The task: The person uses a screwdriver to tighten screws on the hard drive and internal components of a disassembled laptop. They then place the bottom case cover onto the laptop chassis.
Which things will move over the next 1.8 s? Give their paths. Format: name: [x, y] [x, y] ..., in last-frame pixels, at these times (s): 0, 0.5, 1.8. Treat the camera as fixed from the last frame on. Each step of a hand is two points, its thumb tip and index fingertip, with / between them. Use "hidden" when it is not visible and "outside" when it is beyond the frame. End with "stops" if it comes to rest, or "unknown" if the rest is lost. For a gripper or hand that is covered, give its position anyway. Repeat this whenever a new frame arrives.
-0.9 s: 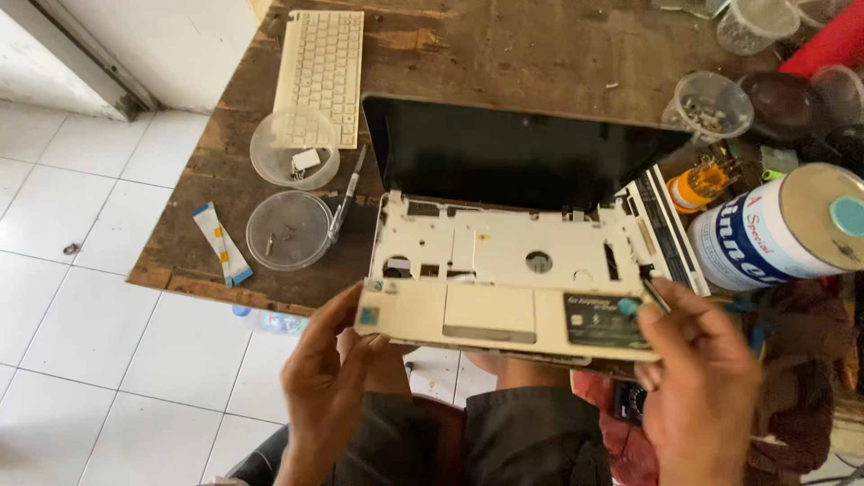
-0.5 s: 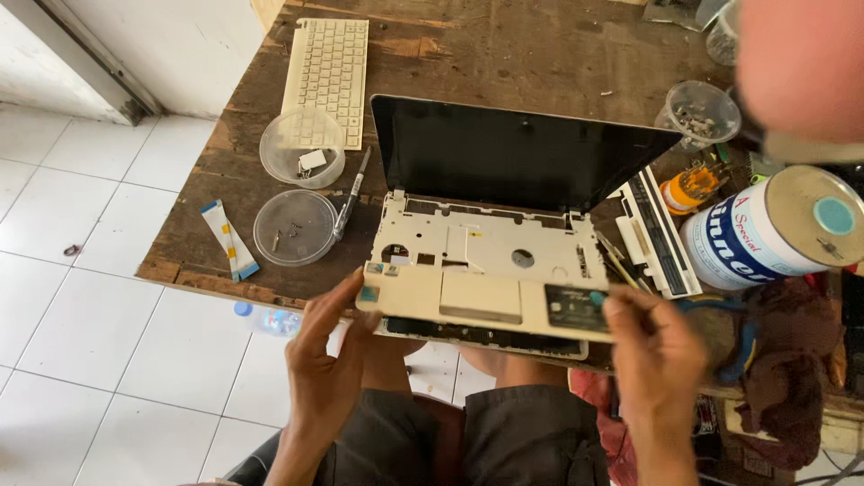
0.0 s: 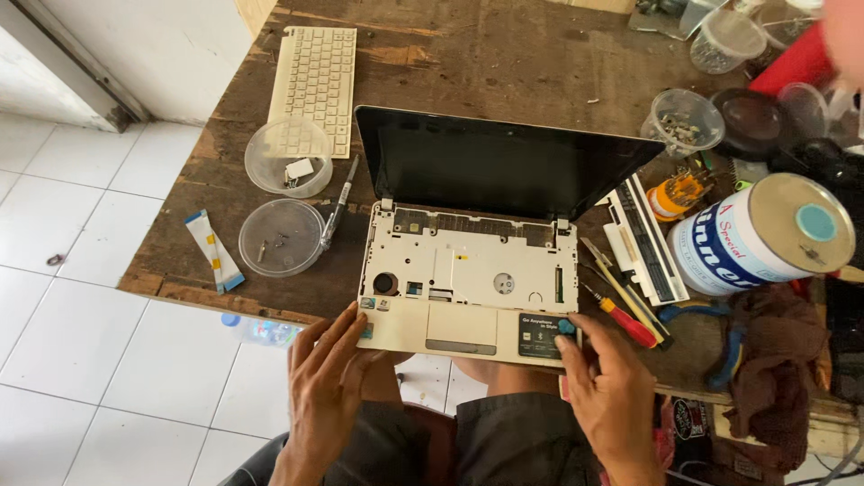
left hand: [372, 353]/[363, 318] [355, 321]/[352, 293] [364, 315]/[352, 288]
right hand: [562, 349]/[570, 317] [610, 332]/[602, 307] [613, 345]/[605, 318]

